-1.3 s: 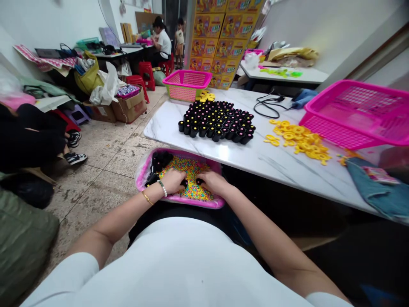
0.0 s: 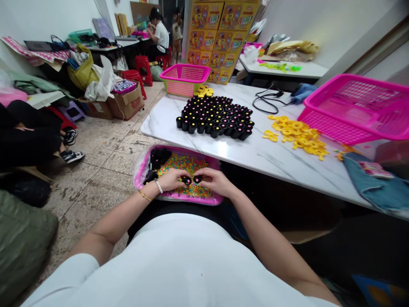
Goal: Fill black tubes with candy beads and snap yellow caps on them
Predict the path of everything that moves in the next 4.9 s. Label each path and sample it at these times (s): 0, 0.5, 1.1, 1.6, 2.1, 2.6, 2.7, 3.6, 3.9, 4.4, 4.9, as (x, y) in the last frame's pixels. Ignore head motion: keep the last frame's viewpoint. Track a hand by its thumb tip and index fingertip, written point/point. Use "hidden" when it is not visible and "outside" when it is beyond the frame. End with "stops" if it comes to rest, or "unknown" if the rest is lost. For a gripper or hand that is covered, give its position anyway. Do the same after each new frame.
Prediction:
black tube: (198, 179) (197, 185) (202, 179) (239, 139) (228, 135) stops
black tube: (186, 180) (185, 185) (189, 181) (180, 131) (190, 131) stops
black tube: hidden hidden hidden hidden hidden (168, 178) (171, 176) (192, 178) (207, 169) (235, 141) (236, 142)
black tube: hidden hidden hidden hidden hidden hidden hidden hidden (176, 161) (181, 175) (192, 172)
left hand: (185, 187)/(190, 180) (184, 189)/(191, 186) (189, 188)/(192, 180) (186, 136)/(180, 134) (184, 147)/(180, 147) (168, 157)/(163, 155) (169, 158)/(164, 155) (175, 160)/(174, 156) (177, 166)/(180, 161) (183, 181)/(185, 176) (178, 170)/(182, 166)
right hand: (199, 184)/(193, 177) (198, 189)/(191, 185) (205, 185)/(202, 176) (238, 140)/(242, 139) (222, 150)/(222, 152) (168, 180)/(171, 177) (173, 182)/(173, 177) (193, 184)/(188, 176) (210, 173)/(206, 165) (235, 147)/(242, 141) (190, 172)/(187, 168)

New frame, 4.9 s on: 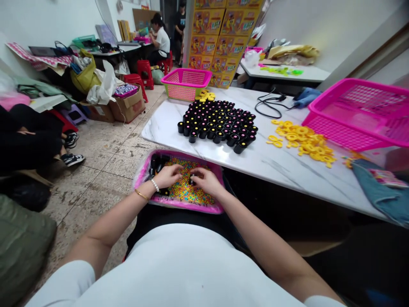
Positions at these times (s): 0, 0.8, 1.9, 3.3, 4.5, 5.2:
black tube: (193, 179) (184, 190) (196, 189) (253, 148) stops
black tube: hidden hidden (178, 179) (182, 186) (196, 182) (208, 152)
left hand: (179, 176)/(183, 172) (173, 173)/(172, 167) (174, 182)/(182, 179) (182, 191)/(185, 186) (187, 182)/(187, 180) (164, 197)/(171, 192)
right hand: (191, 178)/(188, 175) (187, 195)/(179, 191) (197, 195)/(192, 188) (253, 152)/(259, 142) (197, 185)/(192, 180) (207, 158)/(207, 152)

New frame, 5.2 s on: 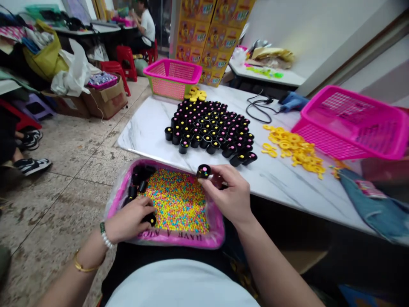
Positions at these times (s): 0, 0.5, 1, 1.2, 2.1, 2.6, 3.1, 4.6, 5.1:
black tube: (204, 172) (195, 149) stops
black tube: (150, 220) (153, 210) (170, 214) (176, 215) (212, 154) stops
black tube: hidden hidden (149, 206) (149, 206) (169, 196) (177, 203) (183, 210) (235, 156) (235, 156)
left hand: (149, 225)/(158, 215) (156, 212)/(160, 205) (152, 191)/(152, 184) (152, 189)/(150, 182) (173, 202)/(174, 192) (164, 208)/(167, 201) (151, 210)/(157, 203) unknown
right hand: (202, 179)/(203, 171) (188, 173)/(188, 176) (184, 206)/(178, 204) (180, 217)/(171, 217) (214, 163)/(215, 166) (180, 206)/(173, 199) (181, 217)/(177, 206) unknown

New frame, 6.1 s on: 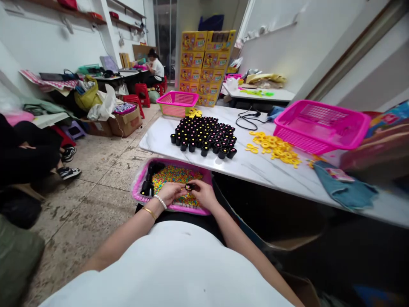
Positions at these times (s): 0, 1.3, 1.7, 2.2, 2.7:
black tube: (190, 187) (215, 154) stops
left hand: (183, 181)/(185, 183) (152, 181)/(149, 184) (157, 186)/(155, 182) (169, 195)/(171, 188) (168, 196)/(170, 194)
right hand: (191, 190)/(187, 184) (168, 188)/(166, 185) unknown

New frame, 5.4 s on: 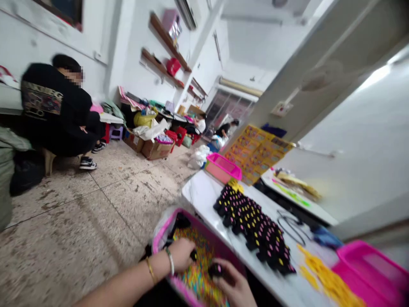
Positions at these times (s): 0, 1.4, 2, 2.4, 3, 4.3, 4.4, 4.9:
black tube: (215, 270) (278, 269) stops
black tube: (193, 254) (198, 256) (206, 266) (205, 277) (297, 293) (291, 279) stops
black tube: hidden hidden hidden hidden (174, 252) (213, 276) (218, 280) (200, 282)
left hand: (190, 261)/(193, 255) (200, 264)/(205, 257) (198, 257)/(203, 253) (184, 249)/(180, 244) (174, 241)/(177, 244) (187, 263)/(193, 258) (188, 265)/(196, 262) (186, 268)/(189, 260)
right hand: (215, 275)/(213, 261) (283, 279)/(285, 288) (210, 274)/(204, 260) (208, 286)/(202, 271) (293, 295)/(295, 289) (214, 285)/(209, 269) (220, 289)/(215, 271) (204, 281)/(197, 276)

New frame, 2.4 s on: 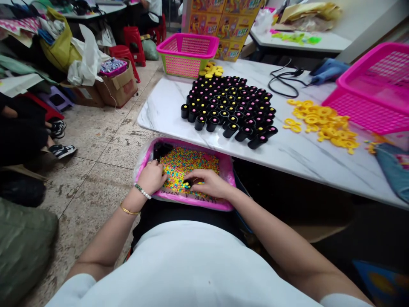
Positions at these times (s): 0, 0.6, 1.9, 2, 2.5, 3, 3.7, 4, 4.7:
black tube: (191, 182) (273, 151) (270, 141) stops
black tube: hidden (162, 181) (196, 180) (199, 181) (190, 186) (212, 179) (279, 142) stops
black tube: hidden hidden (174, 178) (174, 180) (174, 181) (173, 181) (177, 179) (181, 176) (188, 176)
left hand: (167, 174)/(163, 173) (156, 175)/(161, 174) (173, 183)/(178, 176) (173, 184)/(181, 177) (174, 185)/(177, 178) (174, 185)/(179, 177) (177, 182)/(180, 177) (180, 182)/(182, 173) (176, 181)/(179, 168)
right hand: (192, 188)/(184, 182) (267, 156)/(271, 149) (197, 185)/(190, 177) (201, 186)/(194, 176) (192, 184)/(186, 184) (213, 185)/(209, 175) (283, 148)/(290, 138) (267, 163)/(268, 154) (190, 181)/(184, 175)

